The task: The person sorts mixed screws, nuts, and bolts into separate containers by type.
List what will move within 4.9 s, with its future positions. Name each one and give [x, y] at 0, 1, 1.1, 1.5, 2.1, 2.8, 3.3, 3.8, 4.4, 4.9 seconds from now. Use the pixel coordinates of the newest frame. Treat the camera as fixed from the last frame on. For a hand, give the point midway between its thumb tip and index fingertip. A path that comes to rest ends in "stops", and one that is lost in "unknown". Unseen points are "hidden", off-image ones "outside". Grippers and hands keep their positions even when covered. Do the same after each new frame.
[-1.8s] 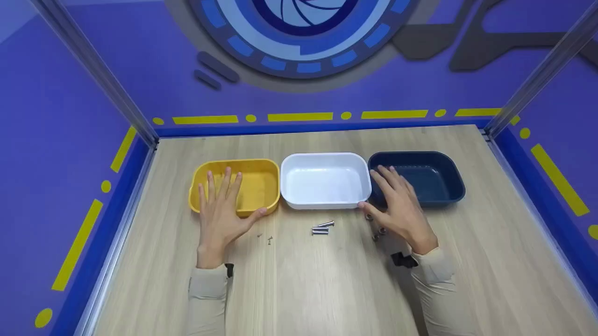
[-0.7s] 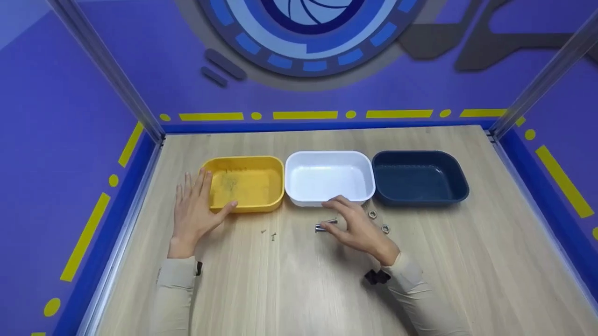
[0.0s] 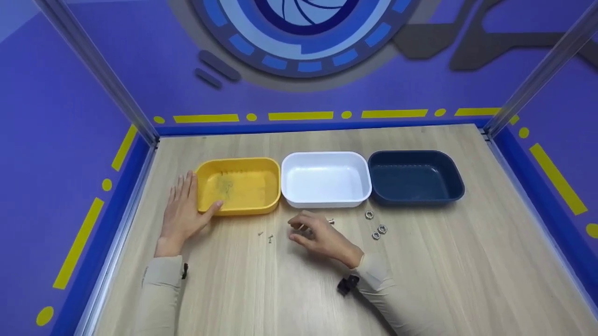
tiny metal screw: [271, 236] [271, 236] [271, 236] [271, 236] [271, 236] [260, 231] [252, 217] [245, 204] [237, 187] [239, 176]
right hand: [293, 234] [275, 239] [274, 239] [273, 239] [273, 238] [264, 234] [254, 221] [249, 207] [241, 190] [242, 180]

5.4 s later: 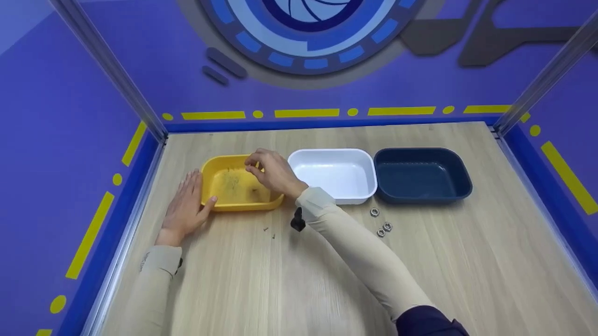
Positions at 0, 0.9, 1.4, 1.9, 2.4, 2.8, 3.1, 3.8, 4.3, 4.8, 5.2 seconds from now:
tiny metal screw: [274, 236] [274, 236] [274, 236] [274, 236] [274, 236] [274, 236] [274, 236] [273, 239] [271, 238] [266, 231] [260, 224]
right hand: [250, 171] [256, 179] [262, 193] [269, 214] [273, 230] [275, 241] [275, 242] [275, 242] [274, 239] [270, 233] [264, 227]

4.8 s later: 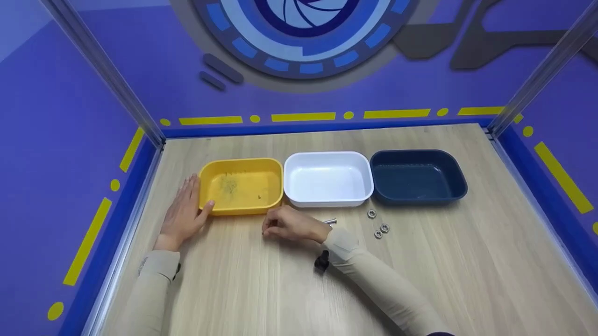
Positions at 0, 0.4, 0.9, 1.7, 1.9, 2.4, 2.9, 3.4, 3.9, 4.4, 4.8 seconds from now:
tiny metal screw: [263, 234] [258, 227] [254, 223] [245, 211] [243, 205] [237, 189] [235, 178] [241, 170] [245, 167] [247, 166] [256, 184]
right hand: [268, 236] [262, 230] [258, 227] [249, 213] [247, 208] [242, 194] [238, 182] [246, 173] [249, 170] stops

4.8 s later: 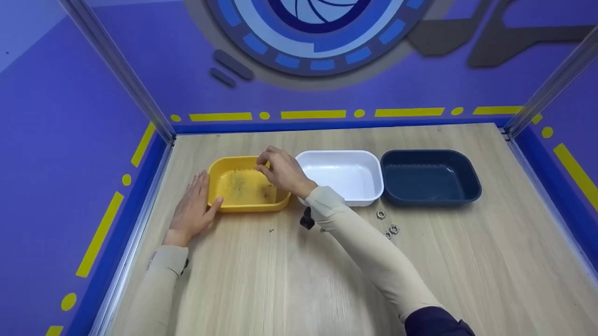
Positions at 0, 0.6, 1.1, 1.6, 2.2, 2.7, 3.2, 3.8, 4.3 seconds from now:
right hand: [261, 170] [265, 180] [266, 196] [268, 213] [272, 227] [272, 235] [272, 237] stops

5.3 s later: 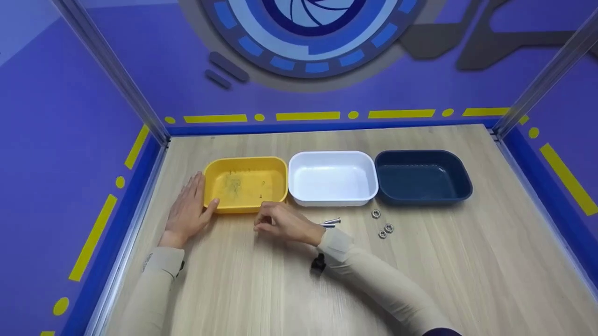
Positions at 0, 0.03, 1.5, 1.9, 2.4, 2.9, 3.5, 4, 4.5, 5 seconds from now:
tiny metal screw: [255, 228] [255, 227] [238, 184] [243, 178] [243, 174] [254, 197] stops
right hand: [259, 231] [259, 230] [242, 190] [246, 182] [248, 177] [250, 176] [261, 177] [268, 180] [280, 183] [301, 189]

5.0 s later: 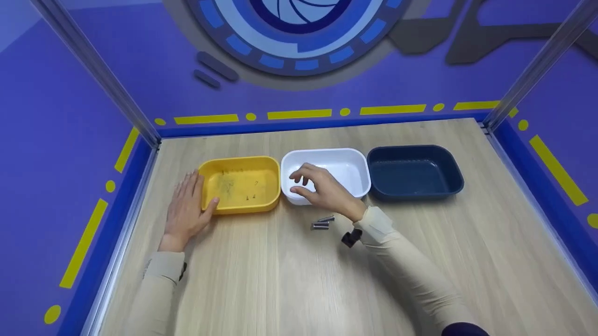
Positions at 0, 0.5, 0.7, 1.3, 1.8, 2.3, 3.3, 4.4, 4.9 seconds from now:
left hand: [214, 190] [240, 186] [252, 186] unknown
right hand: [293, 188] [307, 196] [312, 200] [322, 211] [327, 220] [329, 231] [329, 233] [325, 235] [325, 229]

